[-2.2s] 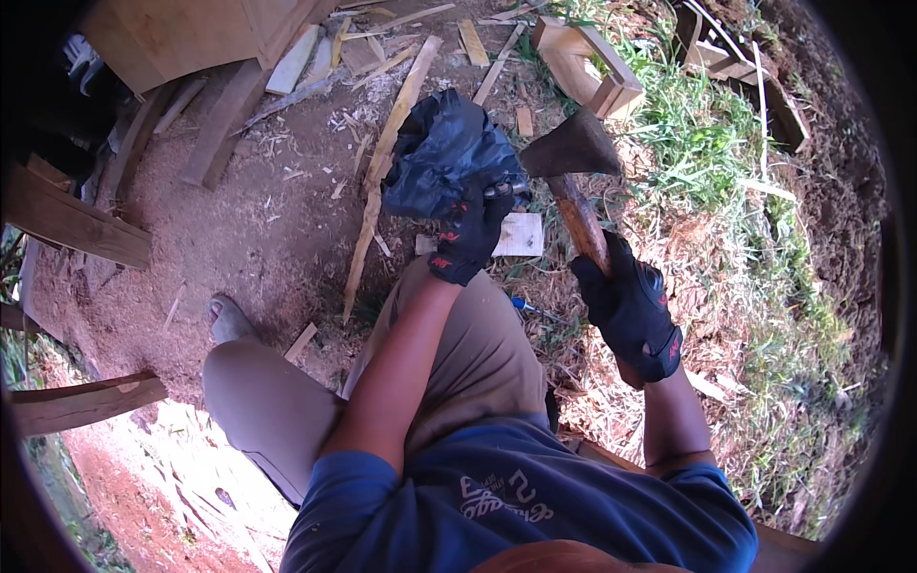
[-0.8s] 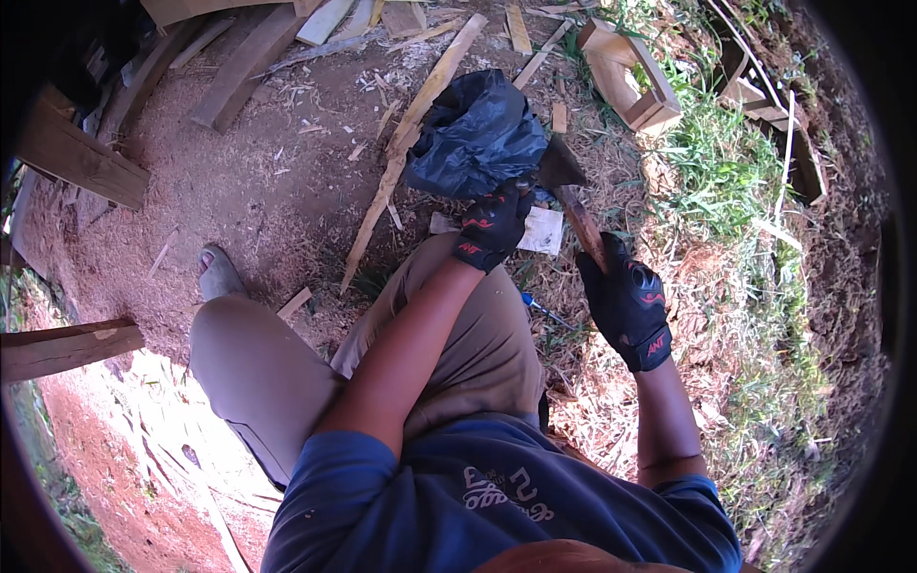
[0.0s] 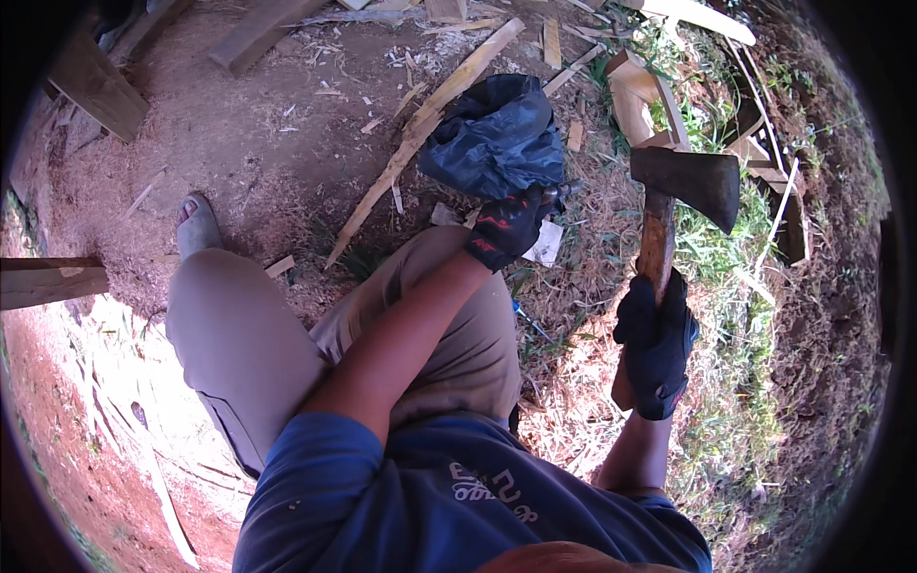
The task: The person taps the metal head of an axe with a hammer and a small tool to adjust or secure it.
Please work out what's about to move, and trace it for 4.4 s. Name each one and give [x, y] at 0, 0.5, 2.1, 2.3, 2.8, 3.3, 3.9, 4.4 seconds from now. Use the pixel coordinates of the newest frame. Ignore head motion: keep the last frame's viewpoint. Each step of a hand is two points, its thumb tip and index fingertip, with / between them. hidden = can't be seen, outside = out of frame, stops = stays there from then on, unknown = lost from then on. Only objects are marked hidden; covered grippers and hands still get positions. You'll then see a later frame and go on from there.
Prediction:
axe with wooden handle: [656, 244] [651, 236] [610, 231] [615, 246] [612, 240] [587, 249] [605, 254] [630, 310]
small ball-peen hammer: [553, 193] [545, 197] [535, 193] [541, 203] [541, 258] [536, 264] [548, 265] [564, 246]
left hand: [538, 213]/[538, 196] [537, 215]/[538, 191] [536, 207]/[534, 194] [533, 214]/[536, 200] [529, 262]/[541, 242] [530, 274]/[528, 260] [540, 282]/[557, 250] [565, 252]/[568, 238]
right hand: [638, 276]/[632, 275] [636, 266]/[630, 268] [612, 259]/[608, 265] [602, 268]/[601, 273] [579, 260]/[581, 251] [558, 276]/[561, 269] [575, 270]/[572, 262] [630, 290]/[630, 268]

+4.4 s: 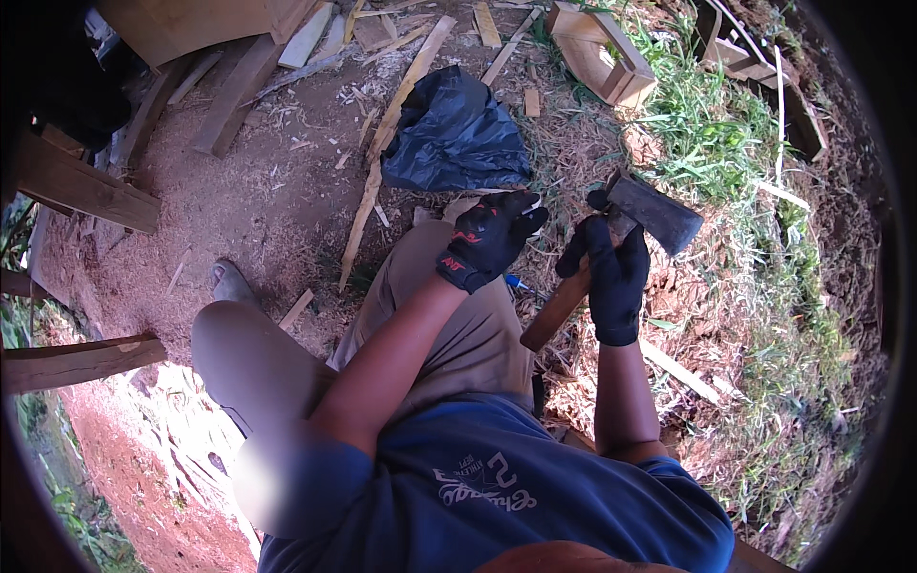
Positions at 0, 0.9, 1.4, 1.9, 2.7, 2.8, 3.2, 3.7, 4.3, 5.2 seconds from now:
axe with wooden handle: [602, 251] [557, 257] [579, 247] [545, 252] [569, 217] [590, 223] [588, 224] [581, 213] [595, 207] [539, 182]
small ball-peen hammer: [530, 209] [516, 193] [537, 186] [520, 178] [516, 181] [524, 181] [528, 182] [515, 173] [504, 185] [497, 186]
left hand: [532, 215]/[531, 201] [525, 194]/[521, 182] [532, 216]/[542, 185] [515, 195]/[528, 185] [525, 196]/[524, 185] [526, 191]/[524, 183] [525, 191]/[526, 179] [520, 185]/[520, 173] [514, 186]/[508, 191] [500, 180]/[496, 190]
right hand: [591, 229]/[590, 208] [548, 218]/[537, 231] [554, 239]/[561, 216] [544, 248]/[544, 220] [554, 227]/[552, 207] [559, 219]/[555, 193] [550, 216]/[542, 190] [550, 215]/[554, 200] [559, 219]/[566, 188] [521, 190]/[528, 174]

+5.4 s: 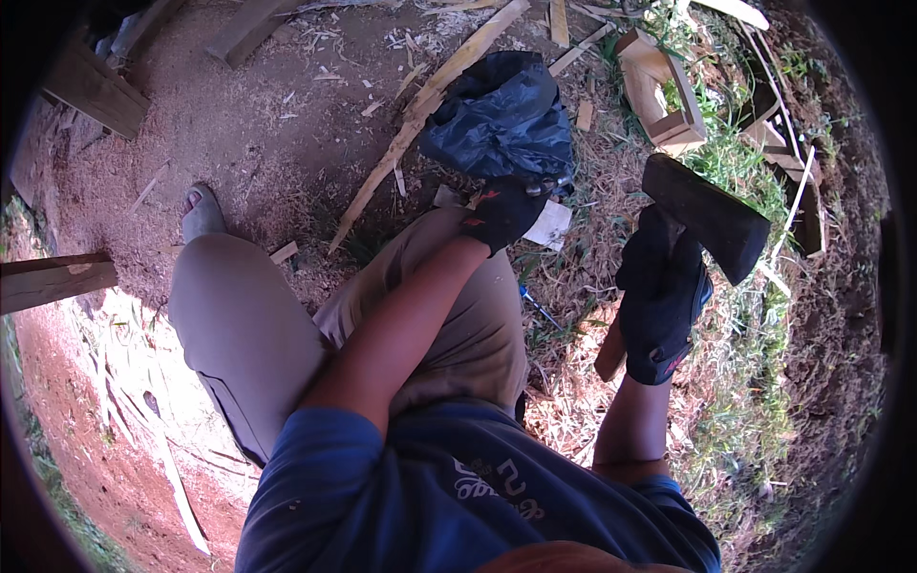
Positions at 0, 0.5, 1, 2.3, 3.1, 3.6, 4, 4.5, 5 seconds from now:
axe with wooden handle: [681, 241] [598, 215] [675, 237] [605, 224] [634, 249] [645, 226] [606, 205] [666, 226] [595, 201]
right hand: [639, 224]/[642, 203] [593, 210]/[599, 183] [655, 222]/[649, 209] [605, 222]/[611, 205] [636, 232]/[623, 211] [606, 208]/[596, 183] [599, 210]/[592, 187] [646, 198]/[635, 179] [589, 206]/[588, 191]

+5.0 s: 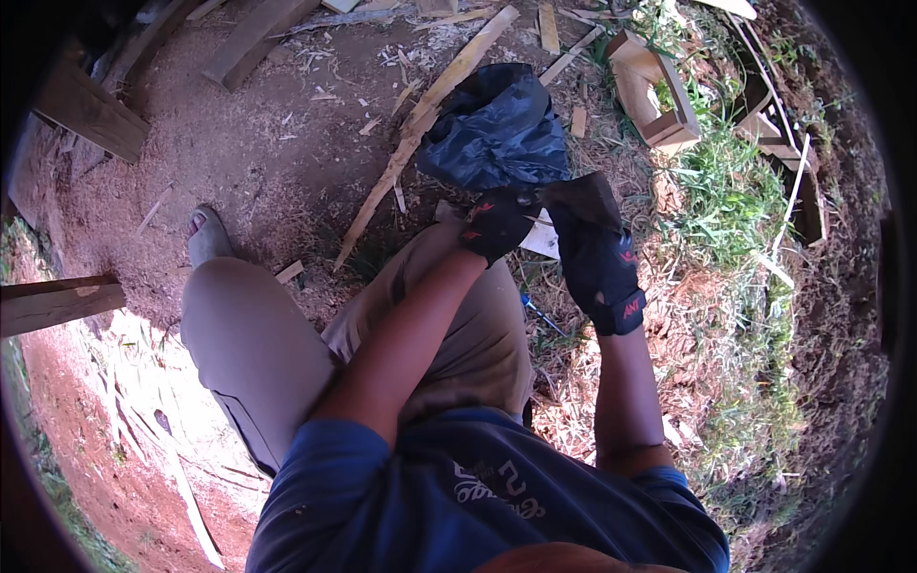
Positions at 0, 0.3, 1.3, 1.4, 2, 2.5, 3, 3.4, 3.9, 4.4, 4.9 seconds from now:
axe with wooden handle: [583, 212] [651, 248] [624, 220] [574, 214] [624, 263] [610, 282] stops
small ball-peen hammer: [527, 198] [533, 194] [532, 198] [525, 199] [549, 206] [529, 175] [541, 201] [333, 88] [338, 89] [346, 84] [378, 79]
black plastic bag: [493, 129] [493, 129] [493, 129] [493, 129] [493, 129] [493, 129] [493, 129] [486, 127] [510, 158] [525, 178] hidden
left hand: [533, 192]/[530, 197] [535, 198]/[530, 200] [539, 206]/[533, 206] [539, 209]/[533, 209] [542, 209]/[533, 202] [518, 191]/[517, 174] [534, 195]/[530, 180] [355, 84]/[361, 91] [353, 84]/[366, 93] [365, 80]/[371, 93] [395, 84]/[398, 94]
right hand: [580, 215]/[579, 200] [596, 224]/[592, 199] [595, 209]/[583, 188] [571, 226]/[566, 217] [610, 243]/[615, 234] [605, 273]/[619, 258] [611, 271]/[620, 263] [472, 126]/[454, 112] [498, 156]/[481, 139] [527, 216]/[507, 195] unknown

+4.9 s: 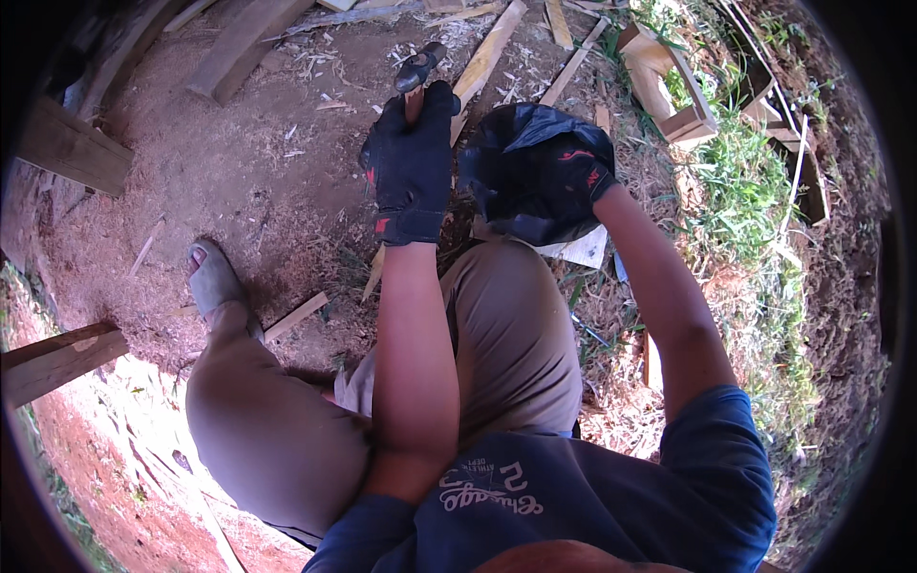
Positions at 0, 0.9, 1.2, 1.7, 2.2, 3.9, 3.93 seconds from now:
small ball-peen hammer: [415, 86] [424, 126] [453, 134] outside [676, 151] [676, 96] [683, 102]
left hand: [439, 93]/[437, 103] [460, 108]/[457, 105] [476, 130]/[468, 124] [569, 35]/[527, 27] [708, 207]/[656, 172] [679, 129]/[634, 102] [687, 131]/[642, 105]

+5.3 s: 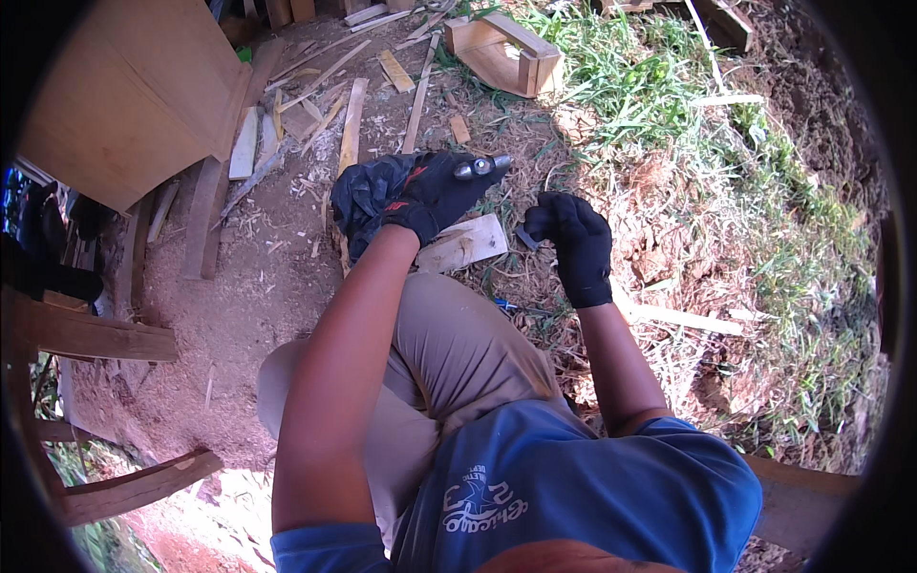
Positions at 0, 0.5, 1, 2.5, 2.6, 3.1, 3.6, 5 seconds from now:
small ball-peen hammer: [474, 172] [485, 209] [484, 212] [484, 212] [486, 211] [487, 210] [475, 214] [479, 217]
left hand: [500, 179]/[488, 180] [504, 207]/[499, 208] [514, 208]/[505, 214] [511, 207]/[506, 208] [514, 207]/[507, 209] [508, 206]/[504, 211] [499, 209]/[496, 213] [500, 210]/[496, 218]
right hand: [563, 200]/[543, 200] [525, 205]/[513, 201] [505, 206]/[482, 192] [495, 194]/[478, 193] [498, 196]/[481, 192] [500, 207]/[482, 195] [490, 211]/[473, 199] [497, 218]/[474, 205]

